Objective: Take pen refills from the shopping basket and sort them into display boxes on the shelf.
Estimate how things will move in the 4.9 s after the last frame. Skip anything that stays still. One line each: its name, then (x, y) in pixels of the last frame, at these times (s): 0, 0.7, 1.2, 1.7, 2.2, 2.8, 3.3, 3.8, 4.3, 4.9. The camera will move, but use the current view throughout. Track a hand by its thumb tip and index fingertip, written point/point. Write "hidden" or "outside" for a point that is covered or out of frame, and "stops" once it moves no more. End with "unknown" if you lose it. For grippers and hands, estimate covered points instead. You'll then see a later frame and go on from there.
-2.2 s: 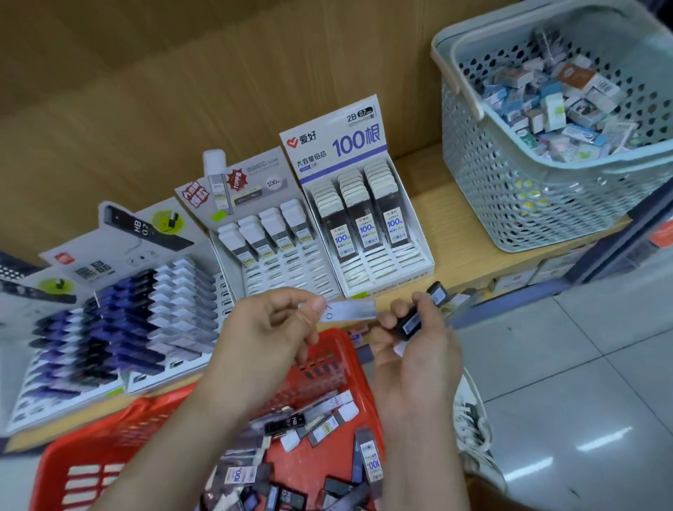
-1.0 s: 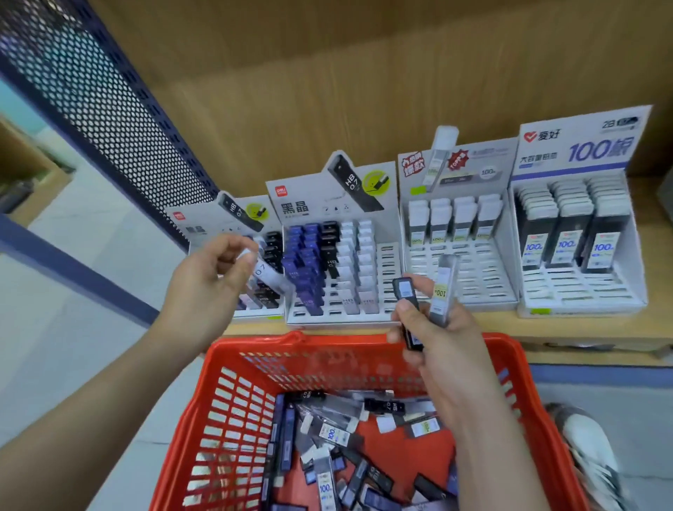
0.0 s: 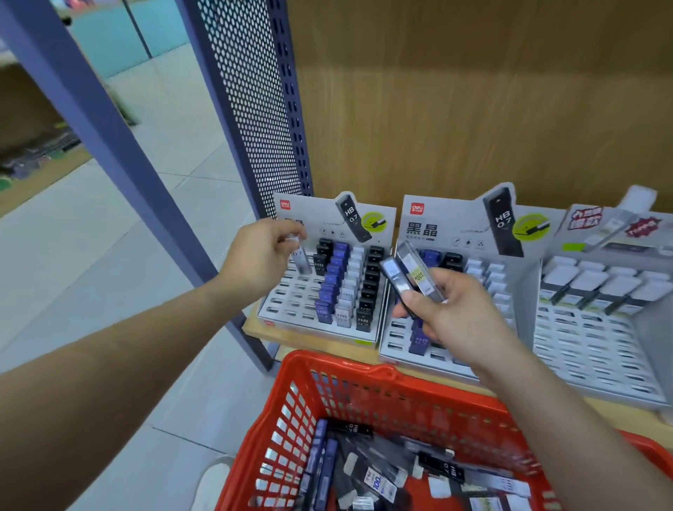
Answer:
pale lavender refill case: (300, 256) (306, 249) (308, 248) stops
black HB refill case: (400, 282) (394, 280) (401, 273) (417, 275) (395, 278) (312, 261) (313, 272) (317, 261) stops
slim white-capped refill case with green label: (419, 274) (417, 275) (425, 266) (462, 263) (429, 283) (395, 328) (387, 336) (391, 314) (477, 347) (671, 305)
left hand: (289, 236)/(302, 234) (292, 239)/(311, 233) (314, 234)/(326, 236) (389, 292)/(390, 297) (372, 294)/(376, 291) (301, 248)/(306, 252) (291, 265)/(315, 254) (318, 241)/(336, 235) (477, 339)/(454, 321) outside
right hand: (405, 287)/(398, 284) (401, 283)/(394, 282) (412, 282)/(401, 270) (446, 276)/(434, 279) (410, 287)/(403, 288) (399, 318)/(371, 328) (384, 326)/(369, 339) (390, 322)/(393, 310) (487, 323)/(461, 341) outside

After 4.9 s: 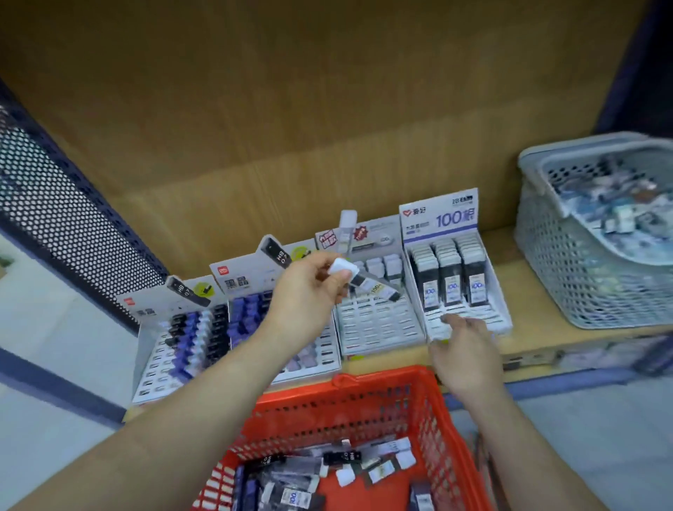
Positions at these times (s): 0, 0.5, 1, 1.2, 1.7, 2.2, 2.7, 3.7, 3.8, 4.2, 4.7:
slim white-capped refill case with green label: (366, 281) (377, 279) (388, 281) (394, 279) stops
wide refill case with blue 100 label: hidden hidden hidden hidden hidden hidden outside outside (272, 501) (255, 495) (254, 495)
black HB refill case: hidden hidden hidden hidden hidden hidden hidden hidden hidden (270, 479) (267, 454)
wide refill case with blue 100 label: hidden hidden hidden hidden hidden hidden hidden hidden hidden (300, 488) (291, 465)
black HB refill case: hidden hidden hidden hidden hidden hidden hidden hidden hidden (323, 482) (312, 467)
bunch of assorted refill cases: hidden hidden hidden hidden hidden hidden hidden outside outside (320, 501) (306, 487)
left hand: (344, 270)/(351, 267) (374, 267)/(374, 270) (382, 269)/(384, 263) (391, 268)/(392, 267) (398, 268)/(395, 265) (371, 329)/(383, 322) outside outside/(286, 487) (289, 510)/(272, 478) (272, 475)/(266, 459) (269, 455)/(268, 446)
right hand: (438, 342)/(443, 321) (418, 368)/(414, 340) (417, 366)/(411, 337) (416, 370)/(412, 341) (418, 368)/(413, 341) (420, 349)/(409, 321) outside/(348, 488) outside outside outside/(293, 507) (249, 496)/(281, 456)

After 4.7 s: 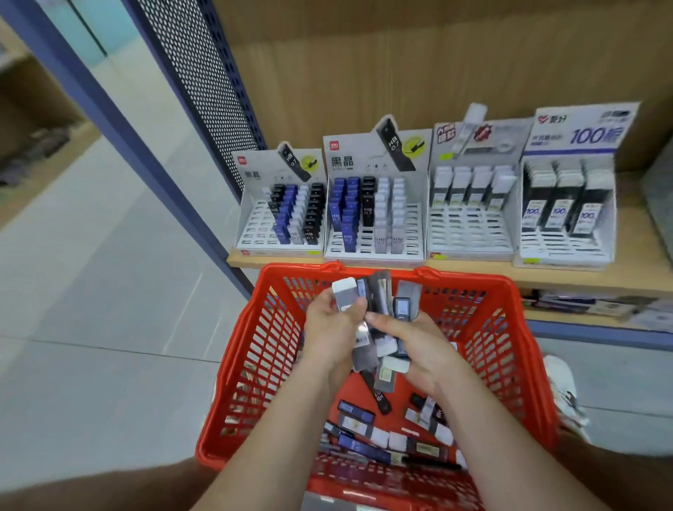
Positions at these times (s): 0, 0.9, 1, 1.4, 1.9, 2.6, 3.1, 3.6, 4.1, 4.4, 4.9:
wide refill case with blue 100 label: (353, 321) (408, 296) (414, 268) (476, 196) (569, 193) (566, 207) (560, 214) stops
black HB refill case: (364, 298) (448, 289) (463, 280) (527, 251) (611, 261) (613, 262) (607, 264) (608, 257) (541, 227) (485, 215) (332, 181)
slim white-capped refill case with green label: (387, 372) (432, 332) (443, 321) (499, 294) (554, 295) (556, 294) (551, 295) (551, 291) (525, 290) (477, 278) (411, 283)
wide refill case with blue 100 label: (383, 311) (436, 253) (458, 243) (524, 220) (615, 254) (615, 256) (610, 257) (611, 249) (555, 249) (505, 231) (435, 231)
black HB refill case: (402, 316) (462, 275) (477, 270) (542, 249) (624, 282) (623, 284) (618, 285) (619, 278) (578, 258) (526, 238) (455, 237)
bunch of assorted refill cases: (394, 329) (454, 289) (469, 281) (531, 259) (601, 284) (603, 283) (598, 284) (598, 278) (564, 266) (513, 248) (441, 251)
left hand: (365, 299)/(365, 293) (424, 264)/(422, 239) (420, 236)/(414, 222) (481, 165)/(480, 155) (574, 181)/(587, 166) (585, 187)/(596, 171) (577, 194)/(585, 181) (578, 195)/(580, 196) (513, 244)/(554, 227) (464, 239)/(495, 209) (312, 179)/(325, 169)
right hand: (358, 316)/(365, 308) (429, 274)/(417, 260) (442, 270)/(431, 253) (499, 242)/(501, 236) (596, 254)/(582, 253) (594, 256)/(581, 254) (596, 251)/(568, 259) (605, 241)/(562, 252) (558, 233)/(533, 236) (490, 228)/(483, 219) (422, 226)/(415, 227)

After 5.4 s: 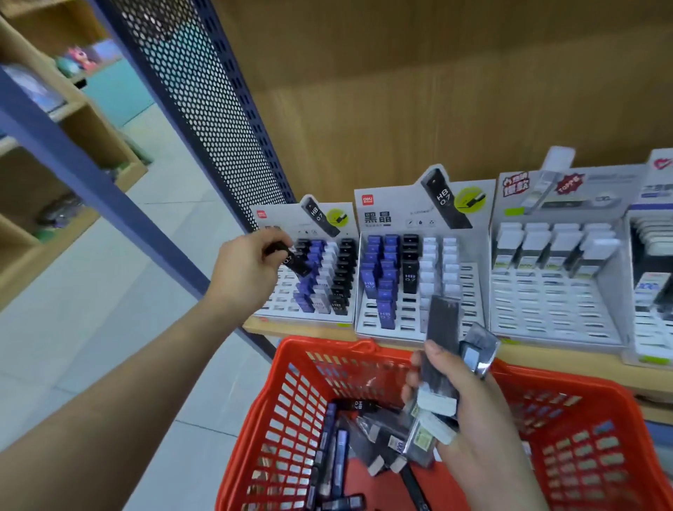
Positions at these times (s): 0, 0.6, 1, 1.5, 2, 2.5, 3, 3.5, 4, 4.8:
black HB refill case: (291, 260) (287, 278) (295, 267) (294, 274) stops
slim white-capped refill case with green label: (424, 437) (382, 435) (382, 437) (385, 439) (382, 412) (412, 432) (408, 379) (521, 442) (569, 250) (572, 255)
wide refill case with blue 100 label: (441, 353) (394, 362) (392, 364) (396, 364) (419, 343) (490, 358) (463, 370) (532, 423) (639, 390) outside
black HB refill case: (468, 360) (418, 361) (417, 363) (420, 363) hidden hidden hidden hidden hidden outside
bunch of assorted refill cases: (454, 379) (408, 378) (407, 381) (410, 382) (428, 368) (498, 384) (490, 394) (541, 442) (650, 416) outside
left hand: (277, 251)/(288, 243) (274, 271)/(290, 270) (287, 260)/(296, 253) (285, 272)/(293, 268) (385, 340)/(371, 339) (396, 443)/(409, 367) (412, 419)/(393, 371) (499, 396)/(501, 328) (530, 222)/(542, 218) (559, 235)/(562, 230)
right hand: (418, 350)/(405, 349) (371, 364)/(368, 364) (368, 369)/(366, 362) (371, 370)/(369, 364) (398, 327)/(388, 339) (471, 329)/(454, 335) (428, 379)/(418, 346) (527, 457)/(451, 376) (618, 366)/(595, 365) (667, 366)/(630, 362)

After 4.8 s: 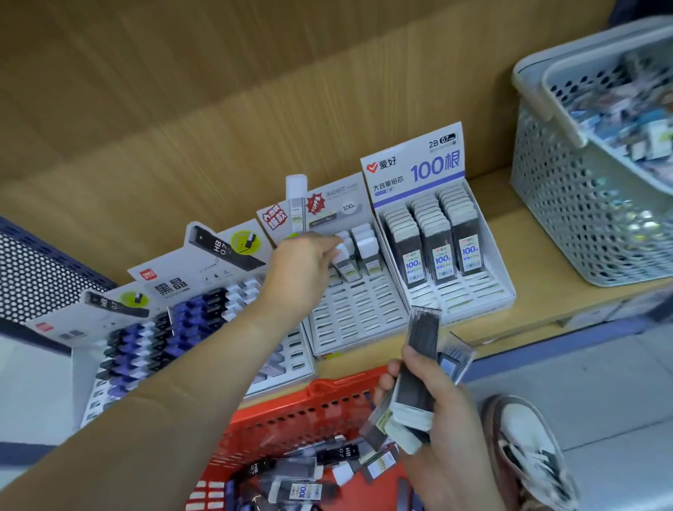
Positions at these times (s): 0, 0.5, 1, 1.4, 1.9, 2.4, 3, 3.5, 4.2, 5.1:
wide refill case with blue 100 label: (417, 369) (412, 357) (355, 347) (326, 376) (363, 315) (411, 268) (416, 274) (416, 266) stops
slim white-capped refill case with green label: hidden hidden (378, 351) (386, 380) (423, 368) (471, 376) (476, 371) (464, 374) (432, 367) (287, 379)
black HB refill case: (445, 369) (440, 365) hidden hidden hidden hidden hidden hidden hidden (343, 430)
bunch of assorted refill cases: (426, 390) (419, 381) (379, 393) (379, 405) (437, 371) (482, 383) (484, 383) (469, 383) (456, 368) (356, 419)
left hand: (332, 249)/(338, 241) (354, 259)/(354, 270) (348, 387)/(338, 369) (256, 360)/(270, 357) (345, 294)/(340, 266) (409, 256)/(415, 235) (417, 257)/(427, 238) (410, 240)/(415, 222) (438, 398)/(424, 389) (259, 373)/(258, 357)
right hand: (398, 352)/(388, 354) (389, 333)/(383, 343) (354, 356)/(329, 356) (357, 382)/(341, 361) (385, 355)/(396, 346) (450, 341)/(439, 351) (448, 337)/(438, 349) (447, 344)/(427, 345) (446, 311)/(427, 321) (341, 358)/(325, 371)

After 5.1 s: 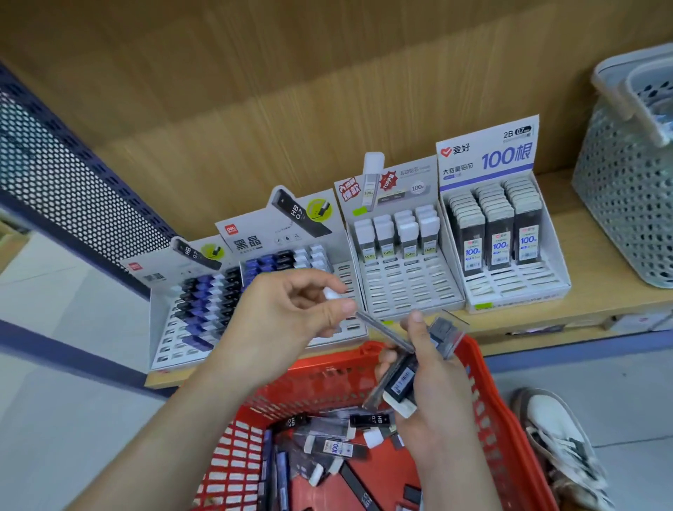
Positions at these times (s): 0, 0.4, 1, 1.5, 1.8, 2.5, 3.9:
slim white-capped refill case with green label: (368, 319) (368, 312) (379, 241) (388, 242) stops
slim white-capped refill case with green label: (381, 390) (376, 373) (422, 346) (441, 325) (438, 324) (387, 293) (370, 248)
black HB refill case: (407, 373) (403, 371) (432, 369) (436, 365) (443, 372) (427, 368) (429, 326)
bunch of assorted refill cases: (420, 365) (421, 362) (447, 358) (460, 349) (461, 349) (435, 341) (453, 343)
left hand: (356, 304)/(348, 295) (345, 286)/(353, 288) (374, 225)/(371, 229) (383, 230)/(384, 228) (393, 242)/(399, 234) (366, 274)/(375, 255) (363, 239)/(360, 246)
right hand: (412, 310)/(391, 324) (420, 312)/(396, 321) (443, 324)/(431, 328) (441, 305)/(429, 314) (439, 315)/(432, 308) (398, 316)/(402, 310) (434, 315)/(418, 300)

